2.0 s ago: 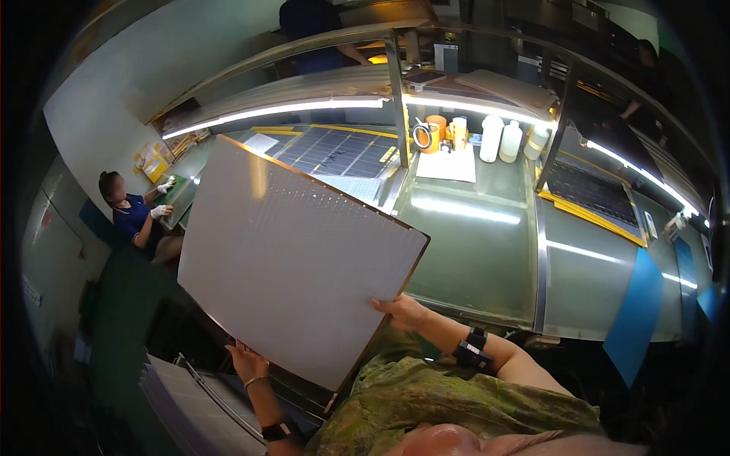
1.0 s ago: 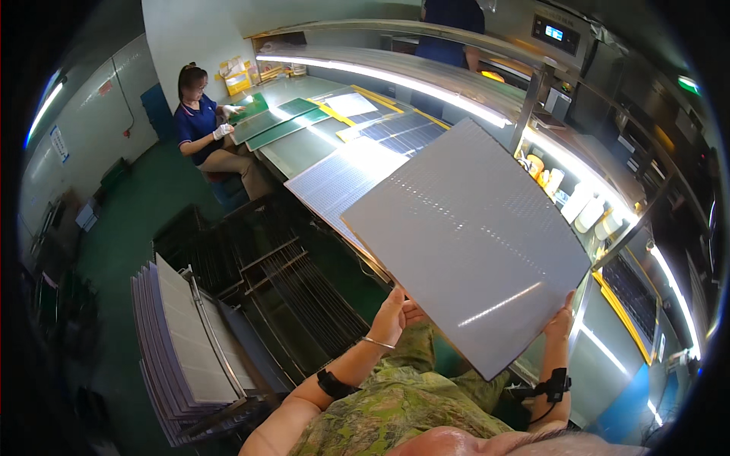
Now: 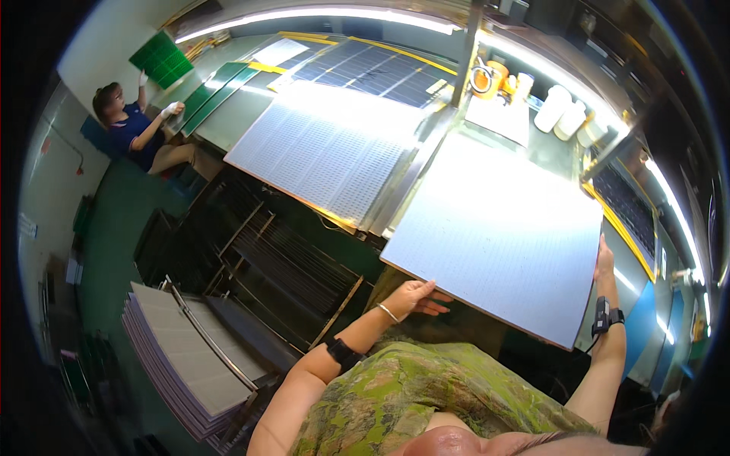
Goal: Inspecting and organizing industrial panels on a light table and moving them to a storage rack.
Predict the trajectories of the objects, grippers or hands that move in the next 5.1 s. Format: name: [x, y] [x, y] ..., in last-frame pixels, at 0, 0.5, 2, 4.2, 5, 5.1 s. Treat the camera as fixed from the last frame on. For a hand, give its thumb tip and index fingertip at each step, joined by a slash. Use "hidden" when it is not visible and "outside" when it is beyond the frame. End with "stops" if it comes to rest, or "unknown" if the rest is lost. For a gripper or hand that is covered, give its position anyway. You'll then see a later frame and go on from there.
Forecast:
large clear dot-patterned film: [327, 148] [327, 148] [325, 149] [400, 80] [483, 244] [490, 247]
left hand: [432, 279]/[444, 293] [387, 274]/[395, 272] [296, 205]/[300, 202] [333, 126]/[335, 102] [389, 255]/[393, 258] [386, 265]/[388, 267]
right hand: [601, 235]/[587, 235] [373, 231]/[374, 199] [342, 224]/[342, 221] unknown

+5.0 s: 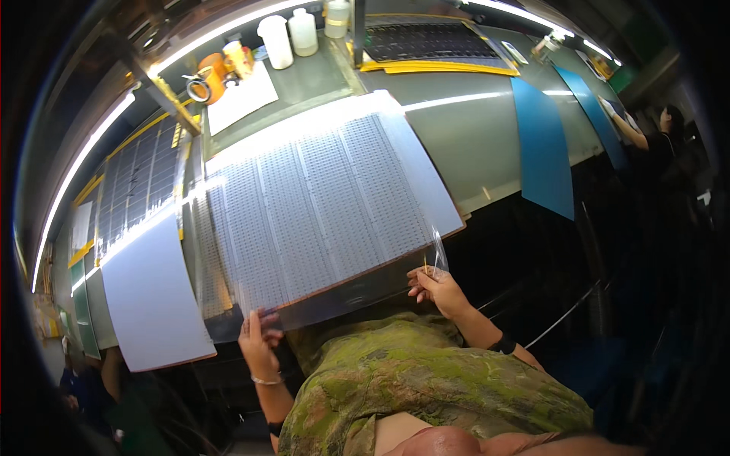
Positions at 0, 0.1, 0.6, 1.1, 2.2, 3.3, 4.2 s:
large clear dot-patterned film: [314, 217] [322, 213] [318, 201] [314, 205] [315, 206] [315, 202] [317, 199]
left hand: [252, 315]/[261, 310] [259, 323]/[265, 320] [276, 302]/[272, 294] [278, 305]/[274, 298] unknown
right hand: [418, 274]/[412, 275] [429, 270]/[424, 270] [442, 238]/[448, 236] [442, 239]/[449, 237] [443, 236]/[448, 234] [450, 229]/[455, 228] [453, 231]/[461, 224]

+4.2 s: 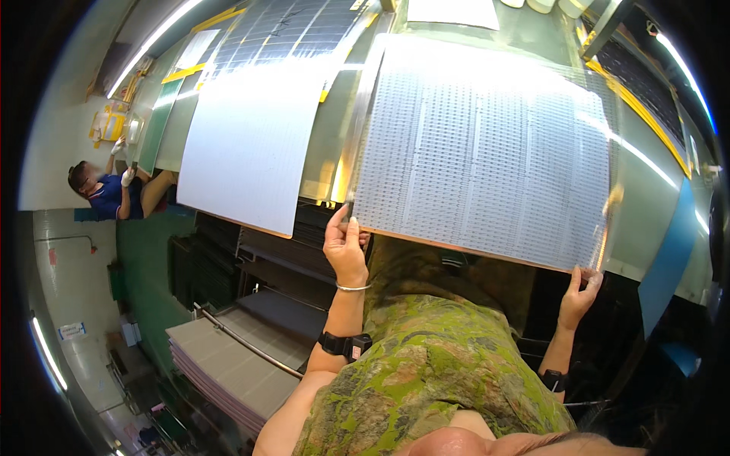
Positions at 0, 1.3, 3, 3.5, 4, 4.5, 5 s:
large pale grey copper-edged panel: [485, 148] [485, 148] [494, 172] [494, 177] [481, 178] [506, 180] hidden
large clear dot-patterned film: [485, 148] [480, 153] [494, 172] [494, 177] [481, 178] [506, 179] hidden
left hand: [352, 220]/[345, 208] [411, 72]/[388, 50] [388, 234]/[404, 239] [509, 155]/[510, 120] [417, 94]/[386, 78] [368, 228]/[378, 227] [195, 69]/[252, 6]
right hand: [577, 268]/[585, 268] [558, 101]/[573, 88] [590, 280]/[579, 270] [568, 288]/[560, 280] [565, 287]/[556, 277] [590, 299]/[585, 278] [677, 117]/[665, 80]

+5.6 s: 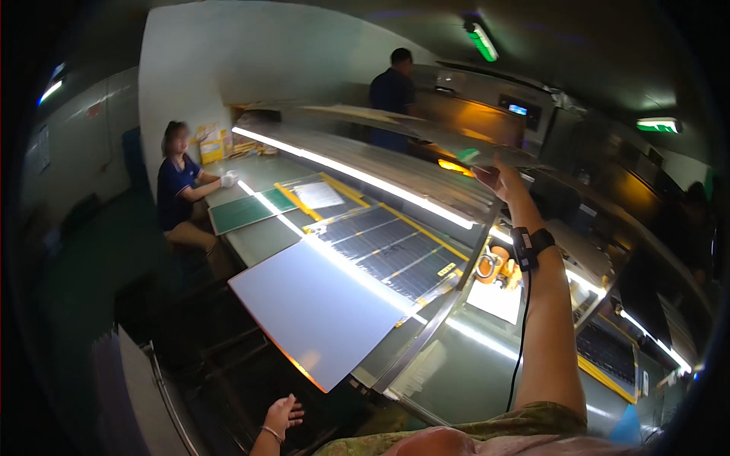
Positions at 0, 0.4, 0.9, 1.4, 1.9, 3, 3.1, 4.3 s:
large pale grey copper-edged panel: [319, 306] [310, 313] [286, 351] [238, 372] [175, 380] [226, 405] [227, 406] [236, 392]
left hand: [291, 393]/[297, 397] [299, 361]/[303, 359] [266, 417]/[279, 416] [199, 421]/[205, 416] [191, 417]/[189, 415] [254, 433]/[251, 432] [254, 433]/[251, 431] [258, 423]/[252, 418]
right hand: [495, 157]/[487, 158] [410, 286]/[413, 281] [336, 348]/[335, 349] [348, 343]/[343, 335] [419, 351]/[414, 340] [478, 392]/[477, 376] [478, 392]/[477, 376] [519, 403]/[523, 387]

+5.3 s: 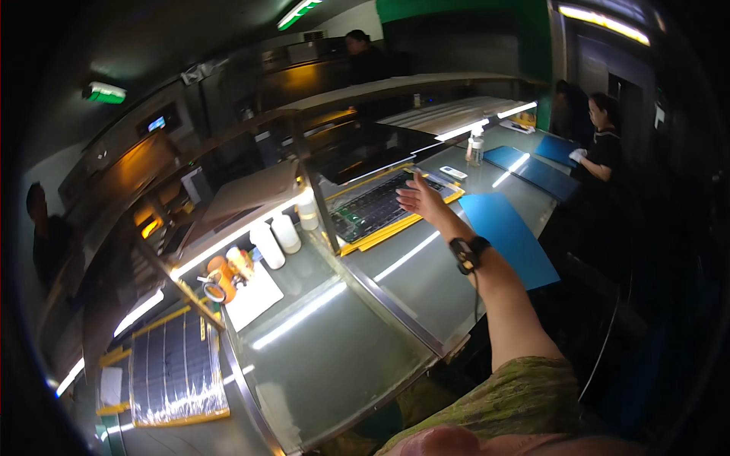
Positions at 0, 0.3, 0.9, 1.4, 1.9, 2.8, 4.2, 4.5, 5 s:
teal blue rectangular panel: [371, 150] [376, 144] [441, 223] [387, 338] [378, 338] [376, 336] [345, 356] [334, 376] [336, 393]
black circuit-patterned film: [371, 149] [376, 143] [442, 223] [387, 338] [378, 338] [402, 291] [438, 309] stops
black circuit-patterned film: hidden hidden hidden hidden hidden hidden hidden [320, 364] [328, 384]
left hand: [275, 455]/[284, 453] [285, 434]/[295, 436] [374, 364]/[385, 353] [386, 366]/[403, 358] [379, 360]/[397, 353] [366, 356]/[373, 356] [328, 394]/[331, 383] [292, 422]/[325, 385] [312, 431]/[328, 404]
right hand: [417, 173]/[405, 185] [397, 156]/[389, 167] [539, 289]/[533, 279] [485, 360]/[493, 360] [461, 414]/[453, 394] [463, 248]/[463, 252] [450, 351]/[440, 352] [418, 417]/[391, 420] outside/[395, 446]

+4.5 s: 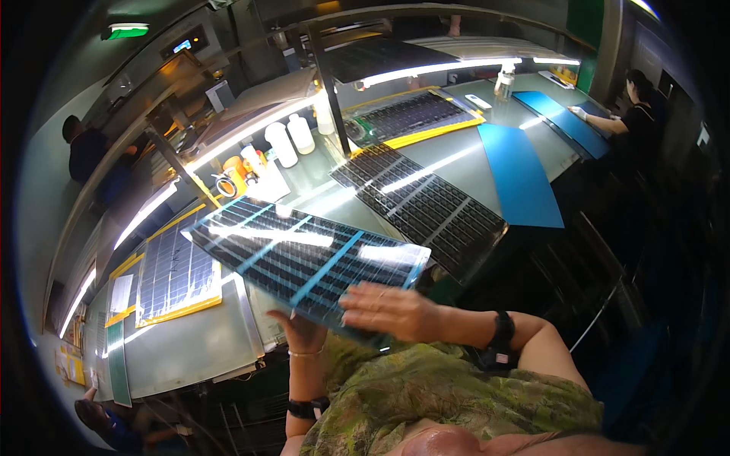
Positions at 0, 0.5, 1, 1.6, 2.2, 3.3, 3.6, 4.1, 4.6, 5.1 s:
teal blue rectangular panel: [306, 260] [312, 285] [305, 289] [312, 293] [354, 225] [530, 178] [521, 173] stops
black circuit-patterned film: [419, 205] [419, 205] [419, 205] [419, 205] [419, 205] [427, 188] [414, 180] [361, 214] [346, 209] [348, 196]
black circuit-patterned film: [306, 260] [314, 285] [301, 260] [408, 211] [440, 215] [417, 209] [405, 207] [392, 239] [390, 226] [386, 220]
left hand: [266, 310]/[305, 278] [286, 326]/[307, 301] [305, 318]/[316, 310] [309, 345]/[305, 334] [330, 305]/[329, 294] [436, 265]/[447, 253] [420, 247]/[417, 244] [370, 240]/[351, 214] [383, 226]/[379, 225] [379, 225]/[377, 221]
right hand: [379, 318]/[349, 312] [368, 371]/[361, 355] [359, 290]/[363, 291] [510, 203]/[512, 210] [513, 222]/[522, 223] [550, 225]/[545, 238] [483, 236]/[486, 221] [401, 224]/[403, 221] [387, 215]/[390, 214] [391, 226]/[395, 223]

